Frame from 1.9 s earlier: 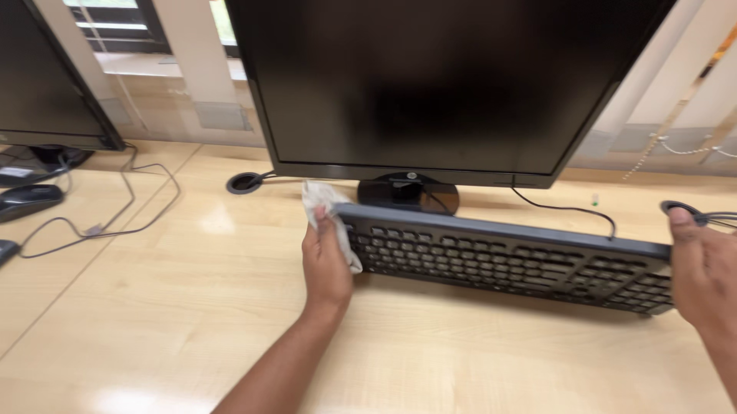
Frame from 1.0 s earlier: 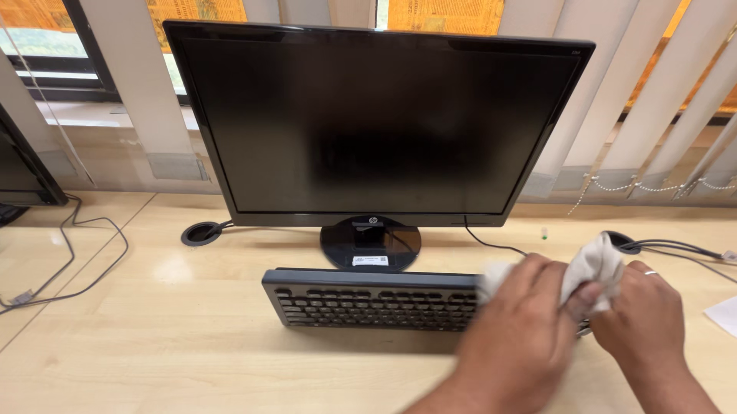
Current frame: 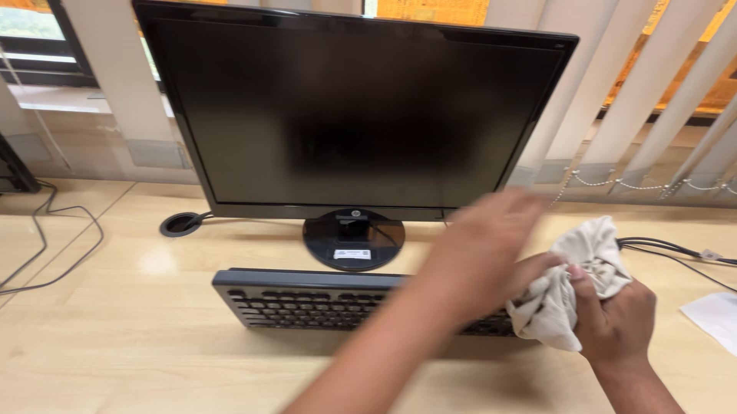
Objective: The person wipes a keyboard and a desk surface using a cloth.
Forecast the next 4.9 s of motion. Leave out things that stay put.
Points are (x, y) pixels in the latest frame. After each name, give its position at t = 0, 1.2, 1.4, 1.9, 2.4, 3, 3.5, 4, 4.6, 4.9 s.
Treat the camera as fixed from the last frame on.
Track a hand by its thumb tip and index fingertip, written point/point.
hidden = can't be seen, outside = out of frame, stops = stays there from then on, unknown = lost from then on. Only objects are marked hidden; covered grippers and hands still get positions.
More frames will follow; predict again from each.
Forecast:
black wired keyboard: (403, 304) (397, 343) (405, 347) (402, 343) (419, 343) (423, 334) stops
off-white cleaning cloth: (567, 284) (584, 357) (574, 369) (489, 315) (376, 330) (363, 329) (366, 317) (383, 310) (306, 308) (302, 318)
left hand: (549, 264)/(532, 208) (382, 383)/(356, 353) (381, 411)/(366, 364) outside/(322, 301) (303, 296)/(302, 298) (296, 408)/(304, 284) (290, 413)/(303, 291) (294, 410)/(299, 287) (295, 411)/(299, 282) (294, 408)/(292, 277)
right hand: (574, 268)/(573, 282) (558, 326)/(568, 326) (547, 344)/(567, 340) (468, 295)/(489, 286) (344, 345)/(364, 308) (337, 330)/(358, 297) (359, 313)/(363, 297) (369, 306)/(375, 291) (306, 327)/(307, 304) (304, 355)/(305, 326)

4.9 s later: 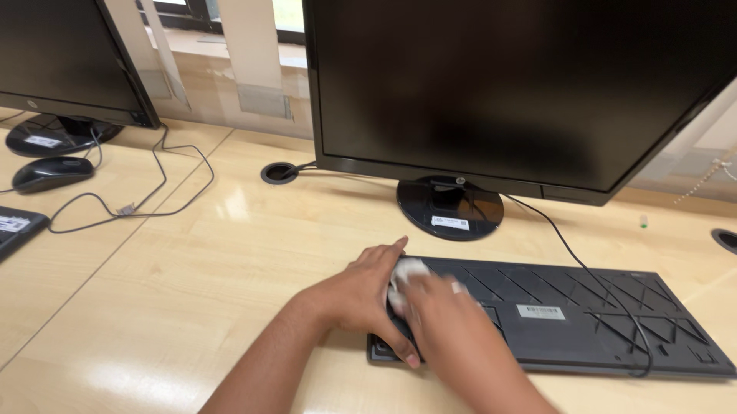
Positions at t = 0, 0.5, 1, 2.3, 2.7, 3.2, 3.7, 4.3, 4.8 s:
off-white cleaning cloth: (407, 282) (402, 260) (404, 263) (399, 291) (402, 286) (435, 287) (417, 280) (408, 315) (390, 280)
left hand: (405, 366)/(394, 241) (401, 362)/(390, 245) (397, 361)/(381, 248) (395, 363)/(387, 250) (393, 351)/(381, 233) (394, 352)/(382, 235) (385, 364)/(389, 247) (380, 366)/(385, 250) (384, 360)/(383, 240)
right hand: (409, 318)/(407, 290) (408, 265)/(403, 253) (407, 281)/(407, 247) (421, 321)/(405, 282) (399, 340)/(384, 292) (389, 297)/(382, 282) (421, 286)/(409, 249) (430, 340)/(411, 301) (400, 304)/(391, 281)

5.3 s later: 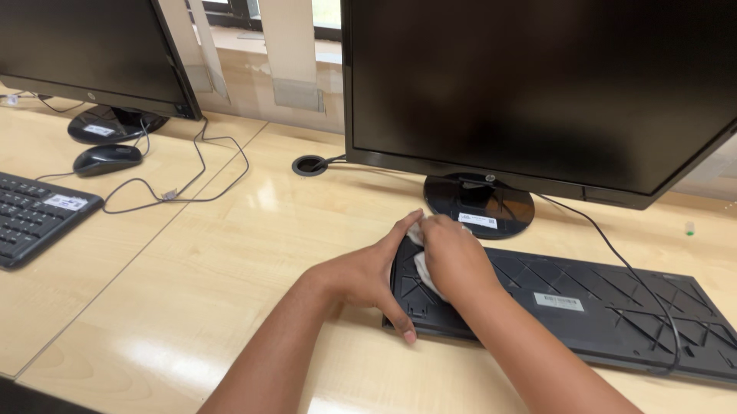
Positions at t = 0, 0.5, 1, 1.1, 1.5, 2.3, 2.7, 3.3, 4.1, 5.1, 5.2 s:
off-white cleaning cloth: (423, 259) (421, 308) (441, 259) (421, 255) (552, 297) (481, 291) (542, 283) (593, 328) (519, 328) (547, 281) (520, 275)
left hand: (407, 342)/(411, 210) (402, 344)/(415, 216) (404, 343)/(409, 235) stops
right hand: (433, 249)/(423, 234) (449, 341)/(417, 304) (464, 268)/(445, 245) (448, 272)/(428, 248) (552, 288)/(541, 266) (497, 316)/(489, 281) (545, 268)/(536, 242) (595, 337)/(583, 304) (550, 351)/(532, 324) (554, 274)/(553, 258) (524, 267)/(522, 250)

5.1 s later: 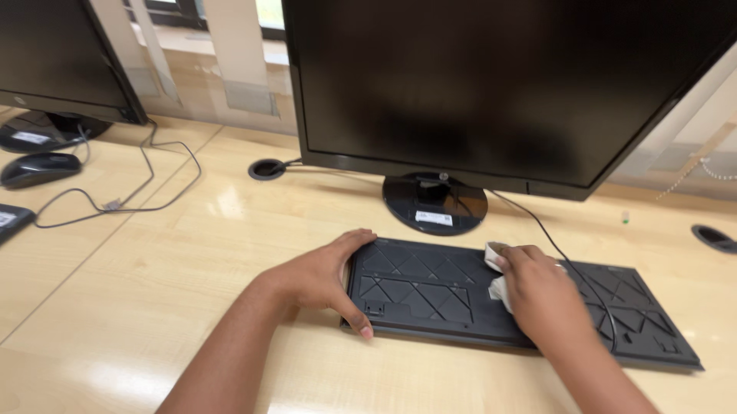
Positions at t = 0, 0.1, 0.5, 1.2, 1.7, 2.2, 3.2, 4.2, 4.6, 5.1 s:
black wired keyboard: (509, 300) (511, 302) (511, 300) (516, 302) (513, 300) (512, 308) (509, 307) (515, 309) (512, 316) (507, 308)
off-white cleaning cloth: (497, 274) (473, 269) (480, 271) (384, 244) (499, 277) (520, 271) (556, 279) (592, 287) (653, 361) (703, 373)
left hand: (359, 342)/(369, 236) (358, 340)/(367, 235) (359, 340)/(368, 236) (364, 341)/(362, 212) (361, 341)/(367, 235) stops
right hand: (503, 266)/(503, 251) (476, 261)/(474, 245) (483, 267)/(482, 259) (374, 253)/(373, 249) (500, 297)/(497, 280) (526, 289)/(521, 273) (552, 298)/(536, 279) (585, 286)/(575, 267) (653, 376)/(646, 350) (676, 402)/(686, 357)

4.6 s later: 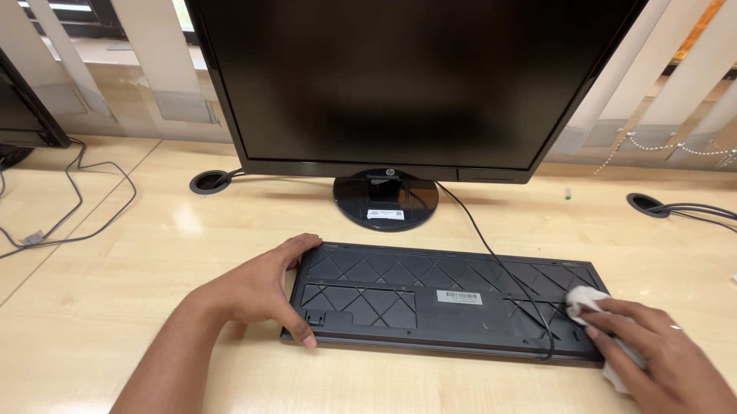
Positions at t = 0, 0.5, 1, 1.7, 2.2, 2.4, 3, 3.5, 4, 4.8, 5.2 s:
black wired keyboard: (458, 300) (460, 291) (462, 287) (469, 290) (468, 282) (464, 305) (466, 315) (459, 308) (446, 291) (448, 291) (452, 285)
off-white cleaning cloth: (597, 322) (643, 326) (670, 313) (701, 329) (704, 263) (656, 271) (394, 284) (422, 270) (478, 287) (539, 271) (493, 249)
left hand: (309, 348)/(313, 241) (302, 352)/(315, 239) (341, 309)/(317, 244) (317, 305)/(320, 236) (313, 230)/(289, 242) (320, 227)/(305, 255) (344, 289)/(297, 254) (318, 370)/(329, 248) (315, 364)/(318, 245) (314, 363)/(322, 244) (320, 353)/(329, 240)
right hand: (597, 337)/(590, 313) (622, 357)/(628, 314) (629, 340)/(639, 302) (661, 322)/(668, 302) (678, 270)/(667, 263) (670, 248)/(661, 243) (389, 318)/(389, 278) (431, 287)/(427, 263) (481, 300)/(471, 276) (544, 292)/(534, 266) (479, 258)/(473, 239)

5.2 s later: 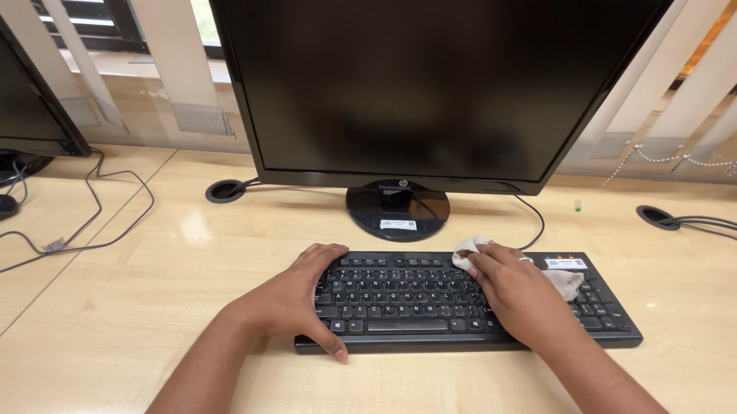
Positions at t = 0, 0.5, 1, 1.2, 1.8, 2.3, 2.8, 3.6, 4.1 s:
black wired keyboard: (463, 299) (465, 301) (463, 302) (465, 306) (477, 305) (461, 302) (446, 299) (441, 296) (436, 298)
off-white cleaning cloth: (501, 265) (584, 290) (488, 266) (449, 294) (421, 297) (367, 272) (334, 268) (383, 287) (395, 302)
left hand: (335, 365)/(341, 253) (337, 363)/(341, 249) (334, 364)/(341, 254) (336, 365)/(343, 253) (378, 344)/(353, 235) (383, 279)/(379, 247) (352, 264)/(334, 230) (393, 289)/(388, 254) (404, 303)/(404, 267)
right hand: (488, 274)/(481, 254) (583, 306)/(579, 281) (443, 260)/(442, 248) (420, 317)/(422, 292) (426, 256)/(423, 238) (589, 262)/(571, 263) (576, 261)/(558, 266) (574, 257)/(552, 262) (584, 252)/(553, 264)

